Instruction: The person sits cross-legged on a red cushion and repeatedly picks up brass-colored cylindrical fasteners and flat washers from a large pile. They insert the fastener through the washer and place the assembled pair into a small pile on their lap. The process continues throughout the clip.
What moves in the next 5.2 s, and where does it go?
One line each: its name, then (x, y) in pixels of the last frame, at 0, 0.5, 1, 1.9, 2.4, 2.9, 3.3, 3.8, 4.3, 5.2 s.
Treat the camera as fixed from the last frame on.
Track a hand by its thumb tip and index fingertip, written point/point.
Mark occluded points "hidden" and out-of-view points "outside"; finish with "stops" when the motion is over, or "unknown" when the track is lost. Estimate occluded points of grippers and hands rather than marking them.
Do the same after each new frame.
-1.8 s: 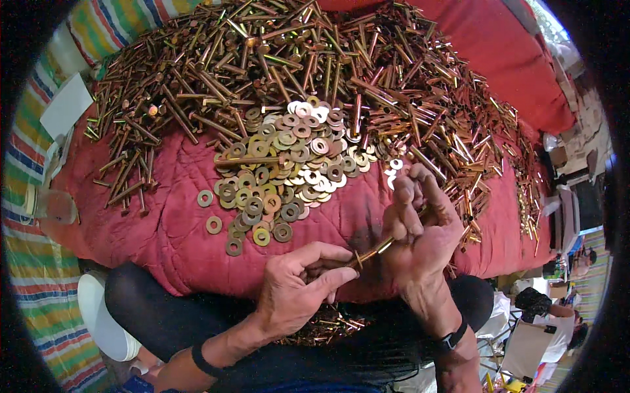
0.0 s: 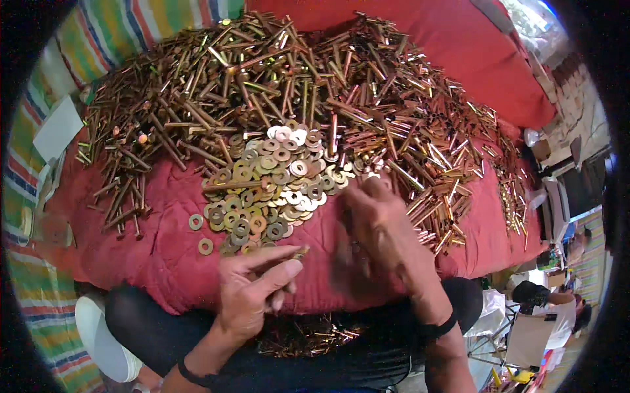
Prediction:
long brass bolt: (285, 261) (276, 257) (283, 258) (293, 279) (294, 271) (296, 279) (295, 278) (309, 303) hidden hidden
long brass bolt: (232, 186) (232, 186) (232, 186) (232, 186) (232, 186) (232, 186) (232, 186) (232, 186) (250, 191) (286, 247)
brass sleeve tube: (279, 267) (271, 263) (276, 264) (280, 282) (280, 276) (282, 281) (282, 280) hidden hidden hidden
small brass nut: hidden hidden (326, 227) (328, 265) (327, 259) (331, 266) (325, 269) (339, 305) hidden hidden
left hand: (298, 264)/(302, 249) (282, 259)/(286, 243) (286, 259)/(292, 255) (306, 282)/(308, 276) (304, 276)/(306, 271) (309, 284)/(311, 279) (307, 281)/(311, 283) (320, 307)/(316, 301) (236, 197)/(243, 178) (283, 255)/(278, 252)
right hand: (360, 211)/(350, 189) (339, 232)/(326, 212) (332, 229)/(323, 218) (326, 274)/(329, 259) (338, 259)/(345, 250) (333, 272)/(334, 256) (324, 280)/(328, 263) (366, 230)/(369, 210) (399, 176)/(399, 161) (333, 207)/(335, 198)

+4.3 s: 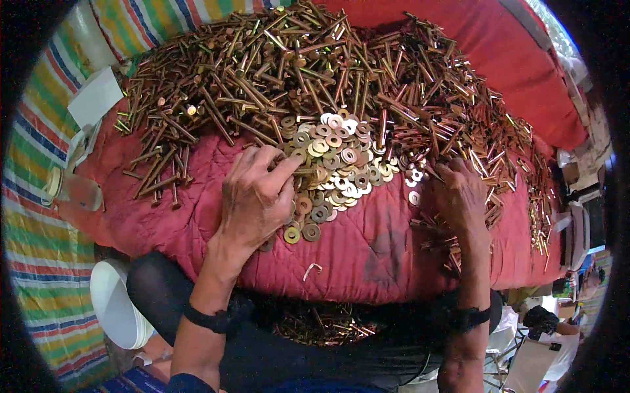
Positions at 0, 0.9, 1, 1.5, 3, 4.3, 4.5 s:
long brass bolt: (298, 172) (329, 231) (329, 230) (332, 235) (348, 257) (347, 263) (342, 261)
flat brass washer: hidden (379, 188) (379, 189) (365, 221) hidden hidden hidden
brass sleeve tube: hidden (393, 198) (394, 198) (380, 216) (339, 261) (335, 264) (327, 264)
left hand: (283, 177)/(293, 159) (324, 238)/(319, 234) (324, 237)/(319, 233) (328, 242)/(325, 234) (350, 259)/(360, 249) (352, 268)/(349, 266) (356, 268)/(352, 261)
right hand: (439, 177)/(440, 162) (376, 198)/(377, 190) (376, 199)/(378, 192) (373, 225)/(373, 221) (419, 200)/(428, 198) (374, 267)/(372, 245) (378, 268)/(381, 246)

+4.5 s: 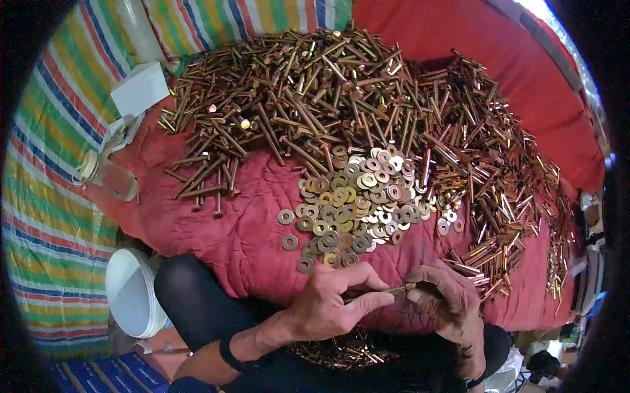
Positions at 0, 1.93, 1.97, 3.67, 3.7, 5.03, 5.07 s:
left hand: (388, 298)/(385, 291) (384, 299)/(376, 292) (384, 300)/(377, 293) (225, 200)/(227, 190) (224, 197)/(227, 188) (369, 254)/(359, 243) (369, 257)/(360, 248)
right hand: (407, 300)/(413, 281) (401, 301)/(408, 285) (399, 300)/(407, 287) (492, 195)/(496, 185) (497, 193)/(500, 185) (402, 265)/(405, 238) (403, 265)/(407, 238)

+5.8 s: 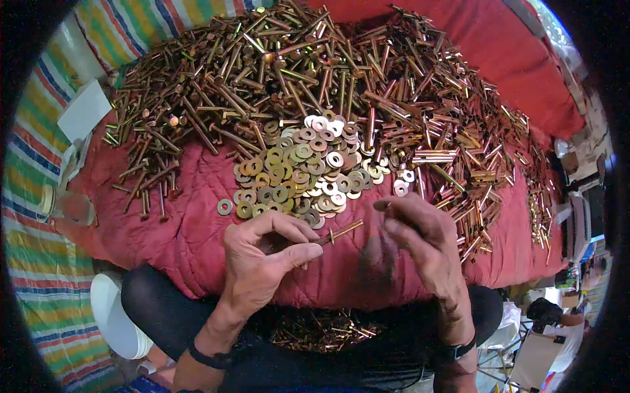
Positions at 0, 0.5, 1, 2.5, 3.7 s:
long brass bolt: (328, 238) (326, 252) (335, 252) (322, 255) (317, 263)
flat brass washer: (332, 237) (329, 251) (339, 251) hidden hidden
brass sleeve tube: (379, 237) (382, 242) (423, 206) (308, 266) (303, 270)
left hand: (317, 251)/(307, 245) (314, 263)/(303, 256) (325, 261)/(316, 255) (317, 243)/(329, 230) (318, 258)/(323, 263)
right hand: (386, 231)/(379, 208) (383, 260)/(366, 223) (438, 197)/(437, 146) (373, 213)/(372, 197) (366, 258)/(363, 235)

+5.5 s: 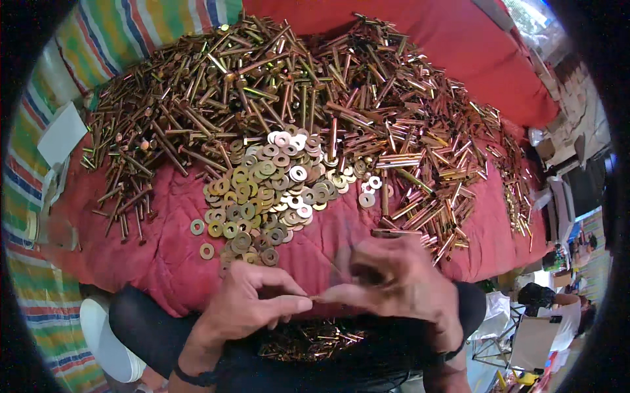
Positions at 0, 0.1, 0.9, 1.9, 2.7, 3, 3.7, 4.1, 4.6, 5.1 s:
long brass bolt: (295, 298) (306, 311) (323, 318) (286, 311) (288, 314) (290, 320) (292, 304) (291, 303) (260, 298) hidden
brass sleeve tube: (281, 296) (294, 310) (312, 318) hidden hidden hidden hidden hidden hidden hidden
left hand: (306, 299)/(305, 301) (312, 316)/(307, 310) (325, 328)/(328, 313) (302, 314)/(304, 301) (304, 323)/(308, 307) (306, 325)/(309, 312) (309, 313)/(312, 296) (309, 313)/(310, 297) (270, 306)/(270, 290) (132, 242)/(133, 235)
right hand: (334, 295)/(356, 279) (379, 272)/(399, 255) (413, 177)/(423, 168) (387, 162)/(379, 141) (376, 170)/(372, 137) (374, 169)/(369, 135) (351, 231)/(333, 196) (375, 192)/(365, 166) (376, 207)/(371, 194) (397, 195)/(398, 185)

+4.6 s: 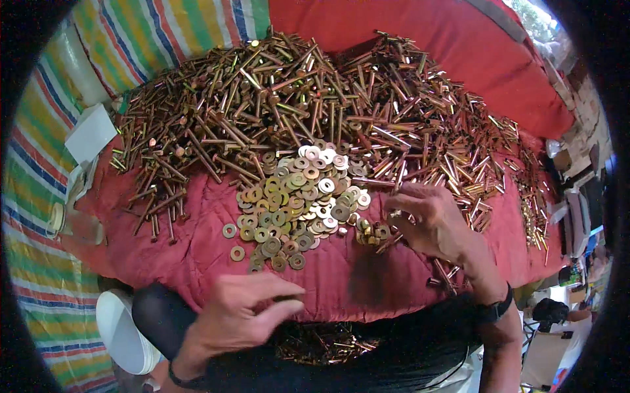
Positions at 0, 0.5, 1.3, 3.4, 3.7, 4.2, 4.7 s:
long brass bolt: hidden hidden hidden (292, 284) (314, 286) (289, 296) hidden
flat brass washer: hidden hidden hidden (323, 270) (335, 277) (293, 294) hidden
brass sleeve tube: hidden hidden hidden (365, 258) (362, 256) (322, 271) hidden
left hand: (295, 306)/(296, 291) (164, 241)/(165, 234) (174, 202)/(172, 192) (294, 290)/(289, 284) (303, 292)/(300, 288) (276, 283)/(279, 289) (295, 289)/(307, 279)
right hand: (397, 219)/(393, 207) (417, 208)/(419, 199) (397, 167)/(396, 150) (338, 267)/(345, 260) (402, 218)/(370, 230) (321, 263)/(334, 232) (315, 291)/(315, 265)

